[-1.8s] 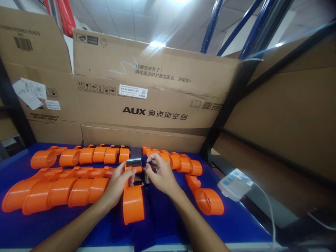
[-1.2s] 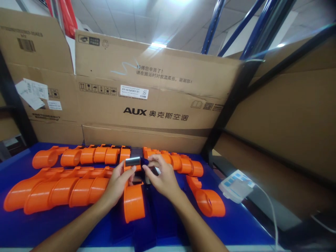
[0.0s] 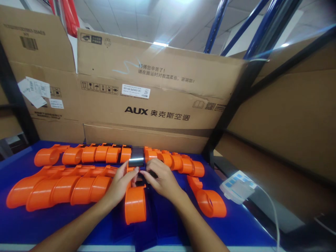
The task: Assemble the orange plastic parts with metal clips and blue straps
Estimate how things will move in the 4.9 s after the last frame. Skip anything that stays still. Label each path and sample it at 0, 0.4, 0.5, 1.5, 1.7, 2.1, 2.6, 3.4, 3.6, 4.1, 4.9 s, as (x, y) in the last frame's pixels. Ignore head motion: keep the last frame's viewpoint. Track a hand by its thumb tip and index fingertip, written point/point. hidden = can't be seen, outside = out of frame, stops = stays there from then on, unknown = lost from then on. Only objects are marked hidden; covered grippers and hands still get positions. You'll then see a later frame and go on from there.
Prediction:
orange plastic ring part: (135, 198) (132, 209) (131, 212) (131, 199) (130, 201) (129, 202) (128, 203) (128, 198) (128, 199) (134, 191) (147, 176)
shiny metal clip: (136, 162) (141, 168) (141, 169) hidden hidden hidden hidden hidden hidden hidden hidden
small blue plastic piece: (143, 169) (147, 168) (148, 169) (134, 165) (132, 164) (130, 165) (129, 166) (126, 164) (127, 165) (130, 165) (130, 163)
blue strap: hidden hidden hidden hidden hidden (144, 174) (149, 179) (144, 168) (144, 168) (147, 156) (149, 160)
left hand: (139, 167)/(138, 168) (142, 172)/(142, 157) (143, 174)/(143, 158) (133, 161)/(142, 164) (131, 159)/(141, 163) (129, 159)/(139, 163) (128, 162)/(138, 160) (126, 160)/(136, 157) (127, 162)/(138, 160) (129, 163)/(134, 159) (133, 164)/(129, 154)
right hand: (143, 172)/(148, 176) (152, 164)/(147, 151) (151, 165)/(144, 154) (148, 160)/(150, 172) (144, 178)/(150, 182) (145, 183)/(150, 186) (158, 160)/(160, 168) (149, 163)/(153, 170) (148, 166)/(150, 174) (150, 162)/(153, 163) (152, 163)/(152, 155)

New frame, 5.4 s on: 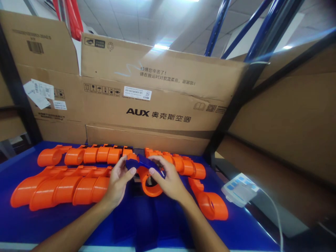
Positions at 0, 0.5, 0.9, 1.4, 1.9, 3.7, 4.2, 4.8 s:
orange plastic ring part: (148, 176) (137, 169) (136, 169) (135, 170) (151, 169) (59, 156) stops
orange plastic ring part: (51, 156) (51, 156) (51, 156) (51, 156) (51, 156) hidden hidden (108, 152)
small blue plastic piece: (131, 165) hidden hidden hidden (148, 147) hidden hidden hidden
blue strap: (151, 165) (147, 171) (147, 172) (146, 173) (156, 152) hidden hidden hidden
left hand: (134, 167)/(130, 155) (133, 167)/(130, 151) (137, 166)/(131, 155) (136, 167)/(130, 158) (150, 193)/(145, 160) (62, 156)/(69, 141) unknown
right hand: (150, 168)/(148, 159) (145, 179)/(147, 158) (145, 180)/(147, 159) (145, 181)/(146, 161) (159, 159)/(156, 155) (166, 158)/(152, 165) (156, 160)/(154, 172) (155, 162)/(151, 159)

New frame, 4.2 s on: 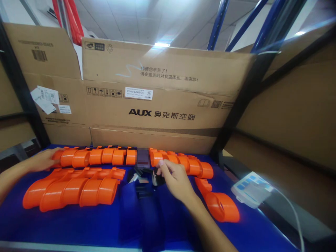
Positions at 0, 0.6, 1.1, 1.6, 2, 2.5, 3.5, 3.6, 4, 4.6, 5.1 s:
orange plastic ring part: hidden (111, 154) (147, 187) (139, 177) (132, 189) (135, 189) (136, 191) stops
thin metal strip: hidden hidden hidden hidden hidden (153, 163) (158, 158) (158, 158) (158, 160) (152, 157) (153, 157)
right hand: (161, 160)/(159, 173) (159, 162)/(155, 160) (161, 156)/(156, 155) (155, 160)/(152, 161) (146, 183)/(144, 179) (155, 167)/(154, 168) (154, 160)/(155, 162) (155, 160)/(155, 162) (157, 161)/(157, 166) (156, 159)/(156, 160) (159, 157)/(160, 158)

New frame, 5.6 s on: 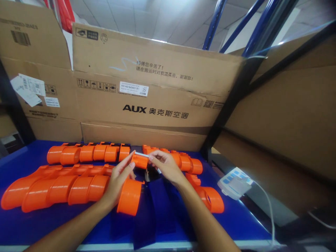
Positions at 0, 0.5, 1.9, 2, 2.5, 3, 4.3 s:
orange plastic ring part: (131, 190) (129, 189) (138, 192) (135, 192) (130, 189) (130, 191) (133, 192)
left hand: (133, 162)/(133, 154) (131, 160)/(130, 152) (138, 166)/(136, 154) (139, 167)/(136, 154) (133, 162)/(129, 151) (134, 163)/(130, 152) (136, 164)/(133, 155)
right hand: (149, 156)/(149, 158) (149, 172)/(151, 167) (145, 162)/(140, 157) (144, 162)/(139, 158) (160, 152)/(157, 151) (171, 171)/(167, 169) (152, 156)/(154, 155)

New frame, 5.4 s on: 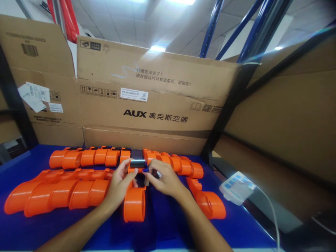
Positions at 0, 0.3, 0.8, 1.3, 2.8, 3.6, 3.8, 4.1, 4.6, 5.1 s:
orange plastic ring part: (134, 198) (135, 198) (135, 197) (138, 208) (133, 211) (135, 203) (143, 199) (148, 187) (147, 183) (144, 181)
small blue plastic piece: (146, 170) (145, 170) (146, 170) (147, 170) (137, 172) (129, 166) (134, 168) (134, 167) (132, 166) (134, 173)
blue strap: hidden hidden hidden hidden (156, 192) (145, 172) (145, 165) (145, 164) (144, 164) (148, 170)
left hand: (137, 169)/(135, 160) (137, 168)/(135, 160) (137, 167)/(134, 158) (144, 177)/(145, 161) (137, 171)/(145, 167) (130, 165)/(140, 162) (134, 169)/(138, 162) (135, 169)/(133, 158) (135, 169)/(131, 157) (136, 174)/(130, 155)
right hand: (146, 172)/(152, 176) (146, 171)/(152, 176) (147, 169)/(151, 171) (150, 163)/(146, 158) (162, 174)/(159, 173) (146, 167)/(142, 158) (148, 164)/(142, 158) (149, 166)/(145, 158) (148, 167)/(143, 160) (147, 178)/(142, 160)

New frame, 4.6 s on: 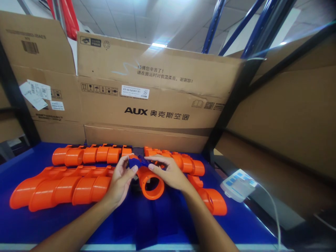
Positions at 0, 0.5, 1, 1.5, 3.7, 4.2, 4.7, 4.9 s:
orange plastic ring part: (149, 180) (146, 178) (139, 168) (138, 169) (45, 152) stops
orange plastic ring part: (102, 186) (102, 186) (102, 186) (102, 186) (102, 186) (102, 186) (102, 186) (115, 177)
blue strap: (145, 162) (150, 167) (149, 169) (148, 170) hidden hidden hidden hidden
left hand: (137, 166)/(132, 155) (138, 171)/(131, 153) (141, 167)/(135, 153) (139, 167)/(134, 156) (50, 156)/(55, 143) (85, 160)/(92, 147) (101, 195)/(122, 173) (109, 190)/(127, 170)
right hand: (149, 165)/(144, 158) (149, 176)/(144, 157) (146, 178)/(143, 156) (144, 179)/(141, 157) (164, 153)/(145, 160) (163, 154)/(144, 162) (163, 155)/(145, 163) (158, 155)/(145, 163)

